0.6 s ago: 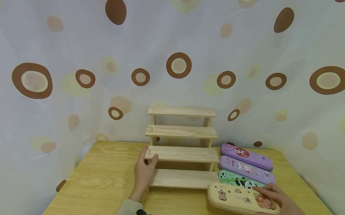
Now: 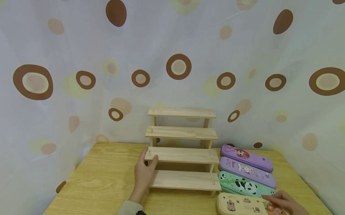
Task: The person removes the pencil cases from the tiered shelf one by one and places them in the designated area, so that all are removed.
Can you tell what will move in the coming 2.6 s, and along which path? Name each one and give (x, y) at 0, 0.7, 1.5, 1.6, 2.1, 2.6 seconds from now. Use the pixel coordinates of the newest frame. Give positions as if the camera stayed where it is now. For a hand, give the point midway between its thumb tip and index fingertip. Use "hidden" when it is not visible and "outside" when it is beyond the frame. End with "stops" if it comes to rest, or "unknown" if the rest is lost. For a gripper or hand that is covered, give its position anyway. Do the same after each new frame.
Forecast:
right hand: (266, 199) (264, 203) (264, 205) (265, 204) (257, 190) (240, 178)

